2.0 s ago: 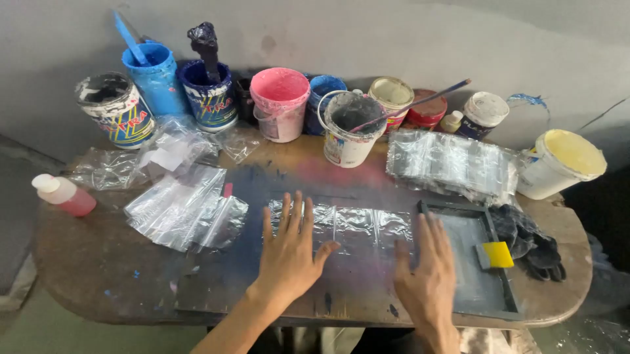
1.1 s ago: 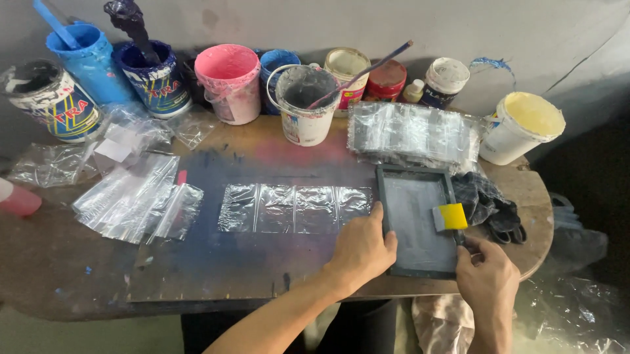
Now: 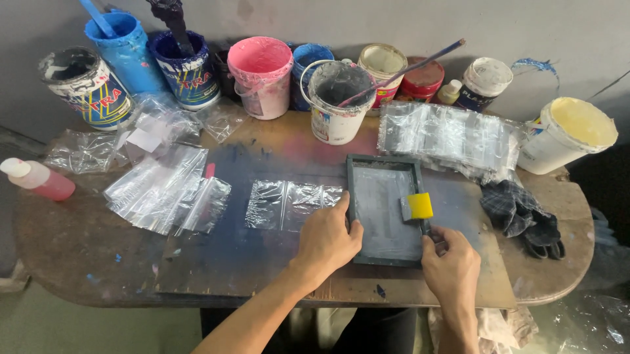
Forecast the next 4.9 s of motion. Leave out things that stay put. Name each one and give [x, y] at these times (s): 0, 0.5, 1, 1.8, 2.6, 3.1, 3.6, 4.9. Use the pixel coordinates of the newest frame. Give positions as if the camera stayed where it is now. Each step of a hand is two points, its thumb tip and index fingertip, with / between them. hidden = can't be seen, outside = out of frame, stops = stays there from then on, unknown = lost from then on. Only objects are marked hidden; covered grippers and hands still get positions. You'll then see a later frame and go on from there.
yellow squeegee: [417, 206] [417, 206] [417, 206] [413, 204] [386, 185] [380, 205] [388, 222] [393, 202]
right hand: [428, 238]/[430, 230] [426, 238]/[428, 231] [426, 237]/[428, 230] [423, 203]/[431, 206] [394, 189]/[394, 183] [386, 207]/[385, 208] [395, 226]/[396, 220] [407, 201]/[400, 198]

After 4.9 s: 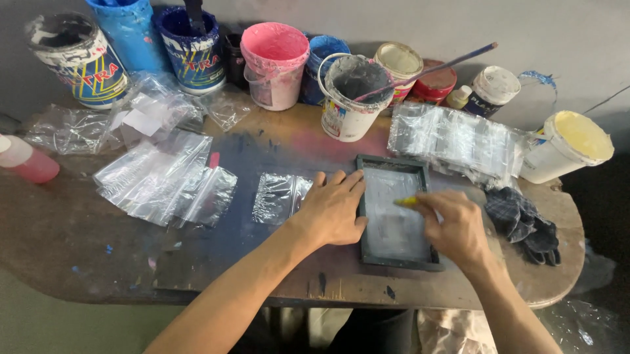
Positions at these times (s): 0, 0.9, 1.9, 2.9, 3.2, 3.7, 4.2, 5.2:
yellow squeegee: [408, 203] [396, 242] [384, 200] [392, 178] [394, 211] [402, 217] [386, 189] [389, 175]
right hand: [419, 203]/[413, 199] [412, 239]/[396, 244] [395, 194]/[383, 200] [398, 175]/[392, 175] [405, 208]/[395, 211] [415, 217]/[405, 214] [396, 185]/[385, 187] [396, 172]/[388, 173]

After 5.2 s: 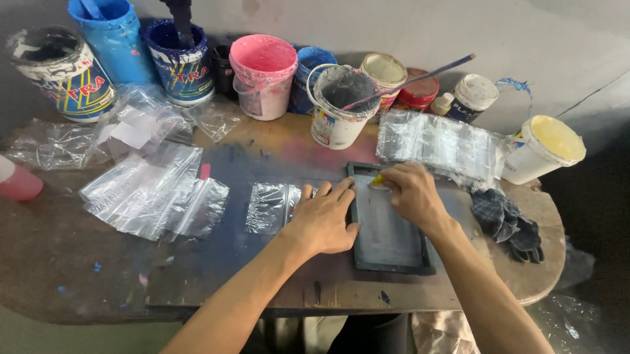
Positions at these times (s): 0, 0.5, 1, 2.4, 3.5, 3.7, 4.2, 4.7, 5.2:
yellow squeegee: [379, 181] [385, 245] [386, 192] [414, 225] [419, 219] [425, 220] stops
left hand: [356, 226]/[352, 193] [355, 226]/[351, 189] [357, 227]/[351, 195] [354, 227]/[351, 190] [352, 226]/[351, 191] [355, 226]/[351, 190] [337, 225]/[355, 191] [337, 228]/[357, 172] [336, 229]/[357, 170]
right hand: [386, 177]/[378, 179] [403, 243]/[389, 246] [398, 189]/[389, 185] [422, 229]/[424, 218] [419, 217]/[435, 209] [422, 231]/[431, 221] [422, 243]/[430, 237] [423, 242]/[432, 234] [423, 243]/[435, 233]

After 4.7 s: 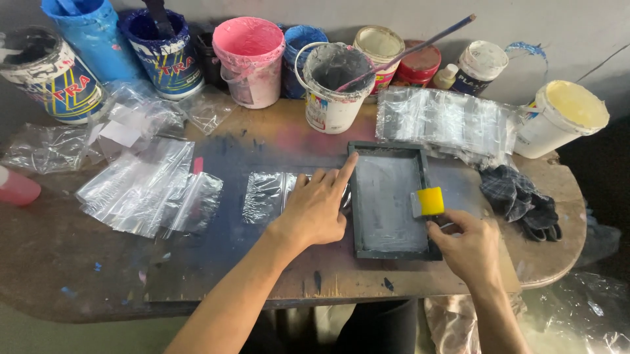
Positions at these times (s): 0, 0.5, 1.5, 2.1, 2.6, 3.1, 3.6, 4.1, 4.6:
black screen-printing frame: [393, 201] [395, 199] [400, 197] [450, 177] [405, 175] [404, 168] [365, 189] [332, 208] [340, 201]
left hand: [334, 215]/[352, 156] [334, 216]/[353, 154] [339, 215]/[355, 153] [345, 208]/[362, 159] [313, 209]/[309, 185] [300, 207]/[299, 186] [328, 192]/[307, 182] [296, 210]/[285, 193] [306, 202]/[294, 187]
right hand: [427, 224]/[438, 216] [428, 225]/[440, 214] [439, 225]/[442, 214] [492, 219]/[501, 203] [448, 206]/[452, 193] [448, 199]/[452, 184] [407, 215]/[417, 203] [372, 236]/[373, 227] [379, 225]/[380, 216]

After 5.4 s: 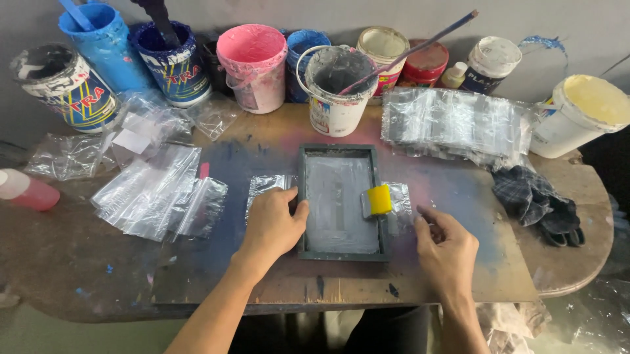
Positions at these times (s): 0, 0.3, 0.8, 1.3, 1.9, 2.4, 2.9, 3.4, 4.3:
left hand: [305, 202]/[295, 189] [307, 201]/[297, 188] [309, 200]/[297, 186] [308, 200]/[298, 187] [310, 200]/[303, 189] [311, 200]/[301, 186] [311, 200]/[301, 184] [310, 200]/[302, 184] [314, 217]/[312, 174]
right hand: [420, 220]/[417, 209] [419, 221]/[417, 209] [415, 224]/[415, 209] [414, 225]/[414, 209] [414, 226]/[414, 210] [413, 226]/[415, 209] [413, 227]/[415, 210] [413, 226]/[415, 209] [383, 197]/[397, 195]

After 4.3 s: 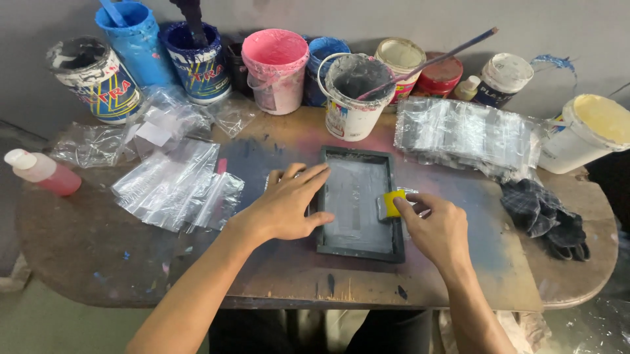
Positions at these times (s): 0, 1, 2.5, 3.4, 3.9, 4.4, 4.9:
yellow squeegee: [392, 205] [354, 171] [348, 170] [355, 184] [345, 168] [345, 235] [354, 177]
left hand: [331, 215]/[329, 174] [326, 223]/[321, 172] [325, 224]/[316, 195] [327, 225]/[315, 192] [324, 225]/[314, 194] [328, 226]/[322, 186] [325, 226]/[313, 195]
right hand: [395, 200]/[408, 200] [363, 173]/[363, 165] [355, 168]/[352, 169] [365, 181]/[361, 176] [349, 166]/[349, 164] [362, 234]/[355, 236] [363, 176]/[361, 170]

